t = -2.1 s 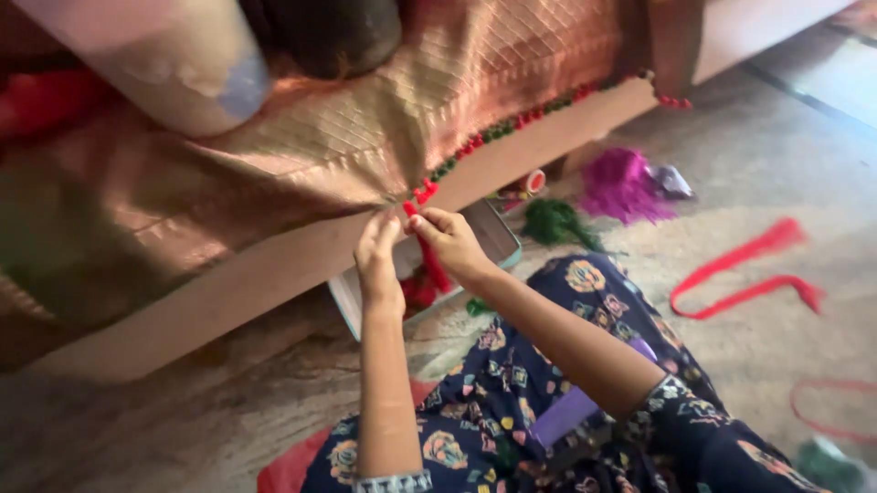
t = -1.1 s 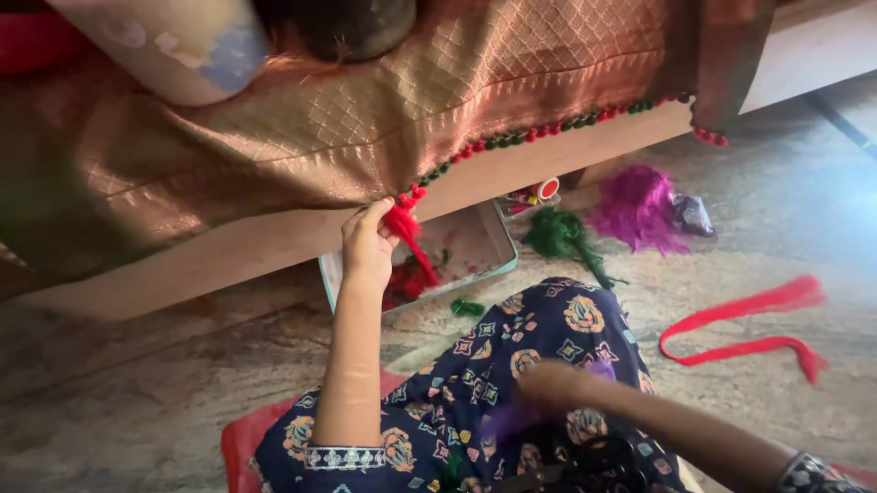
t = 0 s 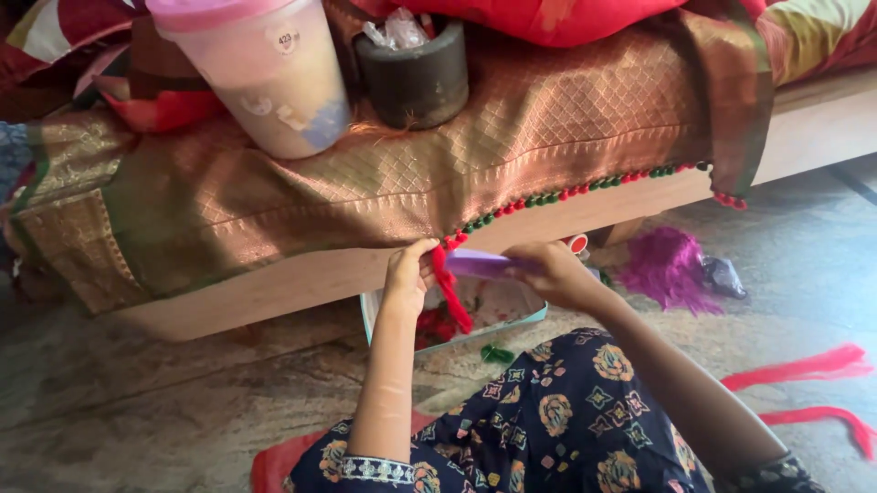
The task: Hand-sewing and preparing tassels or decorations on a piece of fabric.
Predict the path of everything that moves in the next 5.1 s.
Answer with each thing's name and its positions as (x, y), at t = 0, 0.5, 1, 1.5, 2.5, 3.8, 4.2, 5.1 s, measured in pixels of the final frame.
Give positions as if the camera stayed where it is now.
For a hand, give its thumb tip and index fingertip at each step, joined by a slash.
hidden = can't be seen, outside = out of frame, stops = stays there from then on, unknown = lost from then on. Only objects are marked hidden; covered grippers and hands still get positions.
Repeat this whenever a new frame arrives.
purple comb: (493, 266) (537, 276) (561, 413) hidden hidden hidden hidden hidden
red silk thread bundle: (449, 290) (456, 296) (452, 291) (460, 306) stops
left hand: (431, 241)/(439, 246) (447, 244)/(455, 256) (443, 250)/(454, 258) (450, 260)/(457, 266) (450, 254)/(448, 253) (444, 253)/(451, 265) (444, 254)/(452, 253) (453, 254)/(461, 264)
right hand: (508, 275)/(501, 260) (505, 264)/(485, 264) (548, 390)/(536, 394) (447, 249)/(438, 257) (457, 266)/(448, 262) (450, 265)/(442, 272) (449, 270)/(438, 273) (390, 125)/(380, 120)

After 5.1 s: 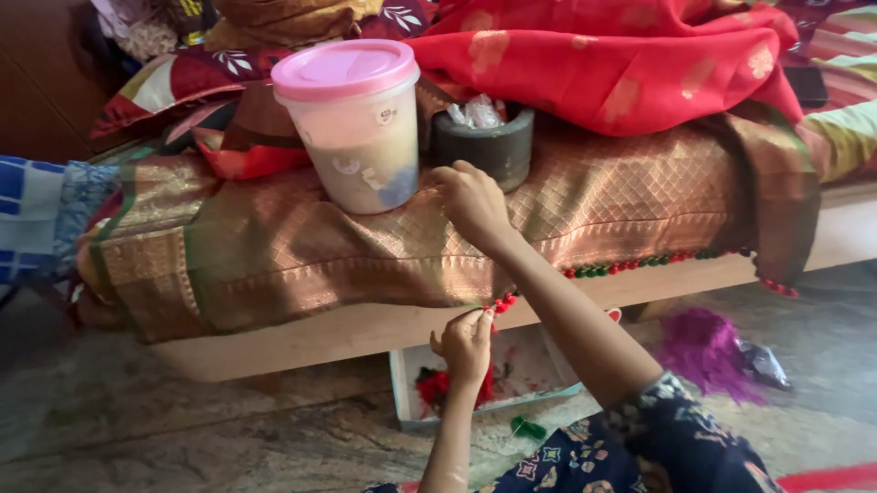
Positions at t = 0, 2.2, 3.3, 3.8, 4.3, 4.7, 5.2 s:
red silk thread bundle: (489, 367) (489, 350) (491, 353) (492, 352) (494, 352) stops
thin gold thread: (428, 190) hidden hidden hidden hidden (498, 301) (496, 301)
left hand: (490, 311)/(496, 321) (479, 307)/(476, 305) (477, 309)/(476, 308) (482, 306)/(482, 306) (484, 305)/(483, 308) (486, 305)/(497, 305) (496, 306)/(501, 309)

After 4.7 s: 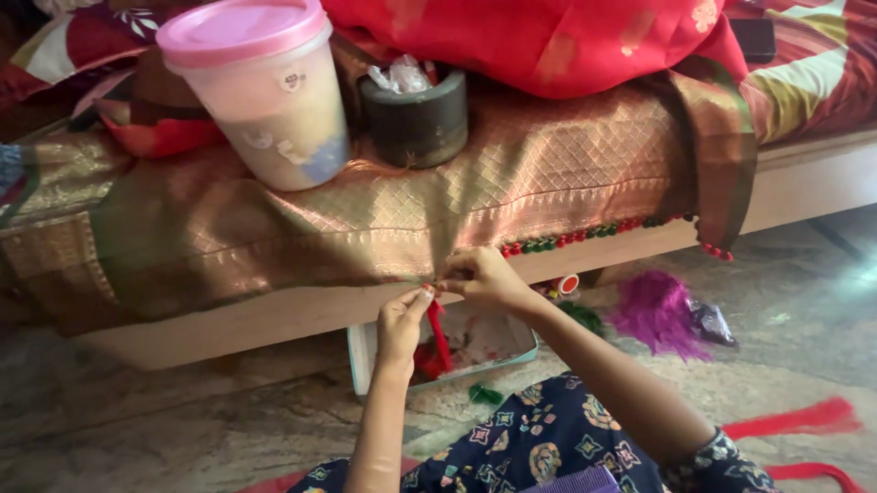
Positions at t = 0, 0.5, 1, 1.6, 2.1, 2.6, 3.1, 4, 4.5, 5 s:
red silk thread bundle: (438, 331) (441, 333) (437, 324) (431, 313) (431, 306) (424, 295) (436, 348) (431, 311) (432, 346) (431, 336)
left hand: (426, 290)/(438, 289) (438, 290)/(444, 292) (428, 295)/(424, 296) (422, 297)/(423, 294) (424, 297)/(427, 292) (423, 295)/(423, 293) (419, 294)/(418, 290) (421, 292)/(422, 292) stops
right hand: (442, 289)/(440, 281) (451, 287)/(442, 279) (402, 283)/(410, 279) (431, 300)/(428, 290) (432, 282)/(413, 280) (421, 288)/(407, 282) (444, 295)/(437, 286) (437, 289)/(429, 282) (447, 296)/(445, 290) (438, 295)/(433, 284)

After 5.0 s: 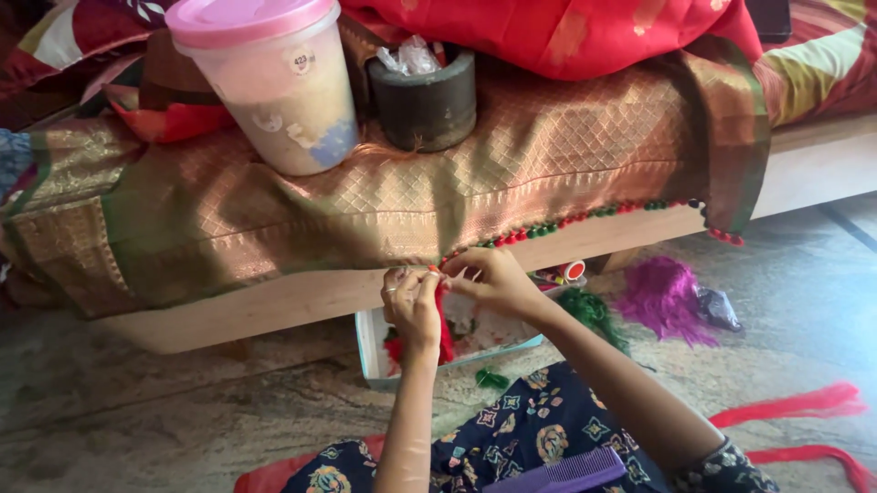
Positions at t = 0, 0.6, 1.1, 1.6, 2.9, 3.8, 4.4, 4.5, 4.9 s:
thin gold thread: (440, 278) (443, 267) (435, 267) (441, 269) (441, 272) (436, 256) (438, 261) stops
left hand: (432, 273)/(440, 278) (441, 272)/(441, 270) (426, 265)/(427, 260) (437, 272)/(433, 268) (426, 266)/(424, 266) (435, 259)/(431, 258) stops
right hand: (450, 280)/(444, 269) (449, 262)/(445, 262) (455, 259)/(449, 263) (448, 265)/(449, 265) (455, 269)/(455, 270) (449, 256)/(447, 247) (444, 259)/(441, 252) (446, 260)/(444, 255) (449, 272)/(445, 261)

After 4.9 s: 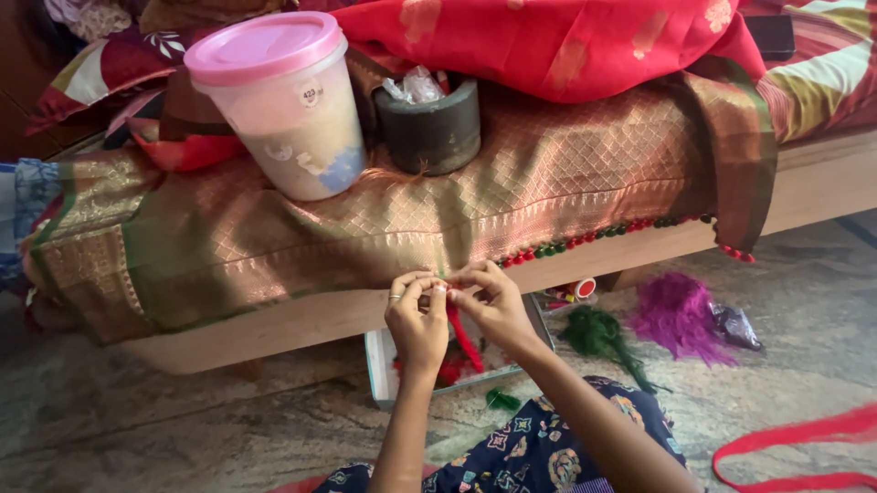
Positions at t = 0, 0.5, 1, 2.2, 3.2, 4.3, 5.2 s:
black-handled scissors: hidden hidden hidden hidden (532, 353) (536, 348) (554, 314)
red silk thread bundle: (462, 336) (457, 328) (464, 298) (457, 307) (457, 318) (444, 312) (446, 318)
thin gold thread: (445, 286) (450, 281) (443, 266) hidden hidden hidden hidden
left hand: (437, 285)/(439, 282) (434, 282)/(431, 284) (433, 262)/(448, 286) (443, 271)/(430, 280) (420, 287)/(426, 288) (412, 286)/(411, 284) (427, 280)/(441, 286)
right hand: (454, 292)/(450, 282) (462, 279)/(462, 279) (457, 263)/(459, 263) outside (557, 376)/(567, 390) (556, 377)/(569, 387) (587, 360)/(607, 350)

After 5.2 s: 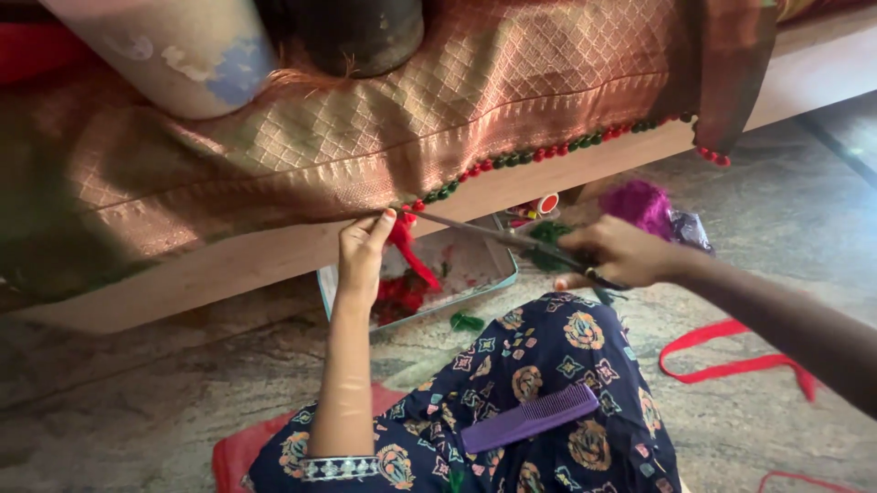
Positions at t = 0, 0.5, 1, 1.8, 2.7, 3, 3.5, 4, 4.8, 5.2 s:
black-handled scissors: (528, 242) (507, 214) (490, 215) (491, 219) hidden hidden hidden hidden hidden hidden
red silk thread bundle: (411, 255) (404, 272) (414, 273) (417, 271) (419, 269) (438, 277) (421, 310) (471, 356) (384, 402) hidden
left hand: (386, 214)/(402, 219) (396, 230)/(412, 234) (398, 234)/(414, 232) (401, 232)/(414, 232) (397, 227)/(414, 226) (403, 224)/(422, 226) (351, 245)/(360, 243) (375, 257)/(373, 259) (370, 204)/(383, 205) (398, 211)/(404, 210)
right hand: (563, 288)/(582, 276) (558, 262)/(581, 226) (540, 254)/(557, 219) (545, 265)/(561, 233) unknown

